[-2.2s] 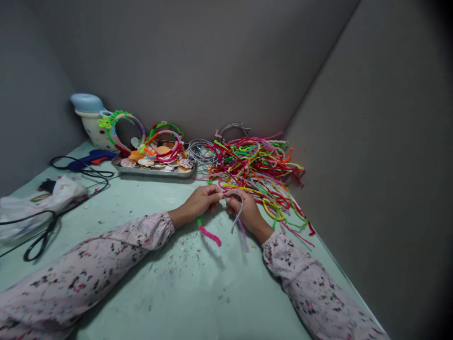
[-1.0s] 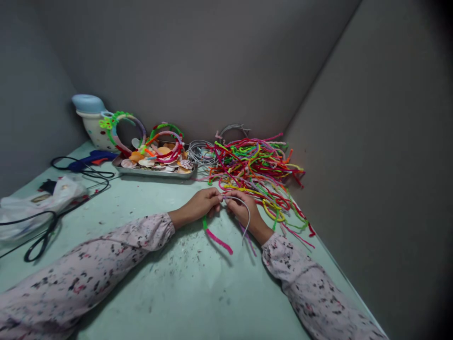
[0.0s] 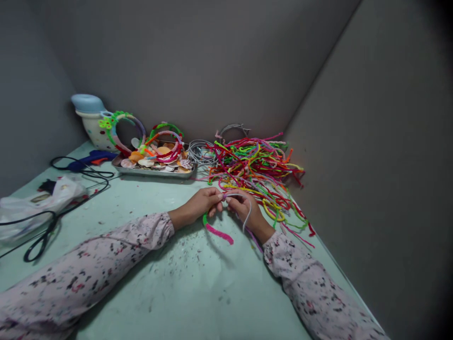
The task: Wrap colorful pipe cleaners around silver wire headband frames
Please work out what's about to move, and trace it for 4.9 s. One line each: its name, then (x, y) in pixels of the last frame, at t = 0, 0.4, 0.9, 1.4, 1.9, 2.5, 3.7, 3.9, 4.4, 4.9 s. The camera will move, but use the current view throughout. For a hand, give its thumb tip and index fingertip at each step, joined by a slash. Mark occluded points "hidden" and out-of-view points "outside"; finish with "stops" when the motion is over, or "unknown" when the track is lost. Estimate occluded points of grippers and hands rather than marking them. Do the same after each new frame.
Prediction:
partly wrapped silver wire headband: (223, 196) (223, 198) (221, 200) (220, 201) (218, 206) (215, 209) (222, 196) stops
light purple pipe cleaner: (248, 230) (250, 231) (249, 232) (250, 237) (228, 200) (225, 203) (228, 191) (227, 182) (233, 171) (234, 171)
left hand: (226, 196)/(222, 202) (227, 197)/(222, 204) (225, 199)/(220, 205) (222, 202)/(222, 204) (221, 203)/(220, 207) (220, 208)/(218, 211) (223, 195)/(224, 196) stops
right hand: (227, 199)/(225, 196) (227, 200)/(225, 196) (228, 201)/(223, 198) (228, 202)/(222, 200) (228, 206)/(221, 206) (228, 208)/(220, 209) (232, 197)/(228, 196) stops

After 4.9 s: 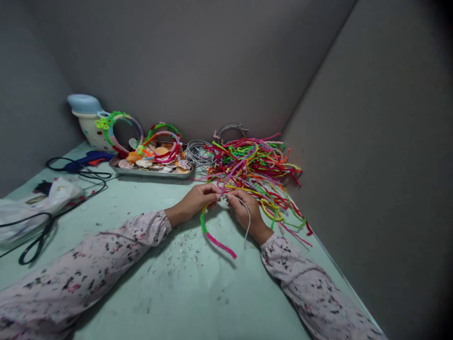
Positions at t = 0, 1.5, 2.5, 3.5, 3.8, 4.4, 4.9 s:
light purple pipe cleaner: (232, 171) (240, 172) (240, 186) (240, 199) (239, 200) stops

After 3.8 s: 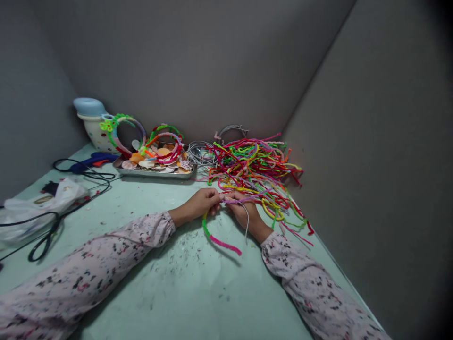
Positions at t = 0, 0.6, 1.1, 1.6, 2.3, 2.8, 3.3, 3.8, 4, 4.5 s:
light purple pipe cleaner: (239, 201) (239, 202) (239, 204) (237, 219) (235, 219) (235, 218) (235, 214) (237, 218) (238, 219) (229, 199)

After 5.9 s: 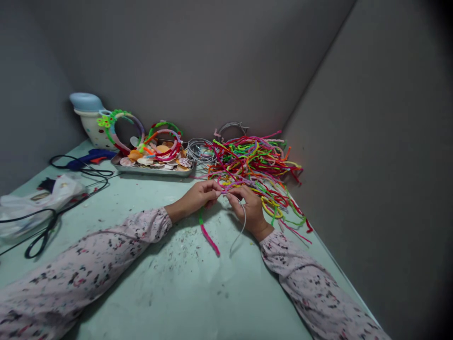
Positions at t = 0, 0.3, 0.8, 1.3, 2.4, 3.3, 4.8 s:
light purple pipe cleaner: (229, 188) (229, 186) (233, 180) (235, 177) (238, 181) (237, 190) (238, 199)

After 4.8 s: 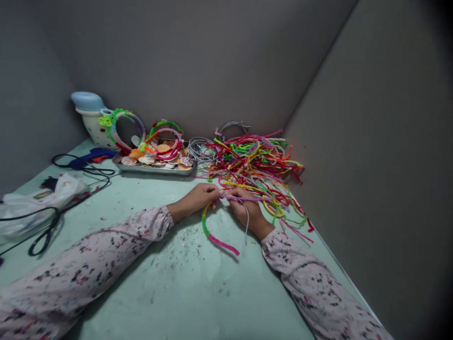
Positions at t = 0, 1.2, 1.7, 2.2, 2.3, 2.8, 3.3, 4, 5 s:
light purple pipe cleaner: (239, 198) (239, 202) (239, 213) (239, 213) (240, 212) (235, 215) (234, 214) (225, 197) (226, 189)
right hand: (229, 197)/(227, 199) (229, 196)/(227, 197) (228, 195)/(227, 198) (228, 195)/(228, 197) (229, 195)/(228, 198) (228, 195)/(228, 199) (229, 195)/(229, 198) (228, 196)/(228, 200) (230, 192)/(229, 188)

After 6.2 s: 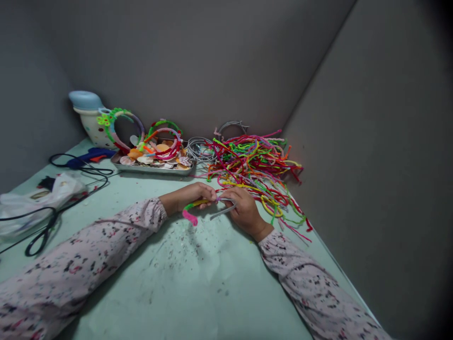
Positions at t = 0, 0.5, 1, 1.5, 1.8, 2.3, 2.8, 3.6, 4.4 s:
partly wrapped silver wire headband: (215, 199) (213, 197) (217, 193) (215, 193) (216, 193) (216, 193) (218, 193) (217, 189) (218, 189)
light purple pipe cleaner: (222, 196) (220, 196) (225, 189) (225, 188) (226, 188) (226, 189) (227, 186) (231, 188) (227, 189)
left hand: (214, 201)/(214, 202) (215, 202)/(218, 200) (217, 195)/(217, 194) (220, 194)/(217, 199) (220, 195)/(219, 197) (219, 195)/(219, 196) (222, 195)/(222, 196) (217, 190)/(217, 191) (217, 191)/(219, 190)
right hand: (226, 201)/(219, 199) (225, 199)/(220, 196) (231, 191)/(225, 195) (226, 198)/(222, 194) (225, 198)/(222, 194) (224, 197)/(222, 193) (226, 195)/(224, 191) (227, 192)/(224, 192) (228, 191)/(225, 192)

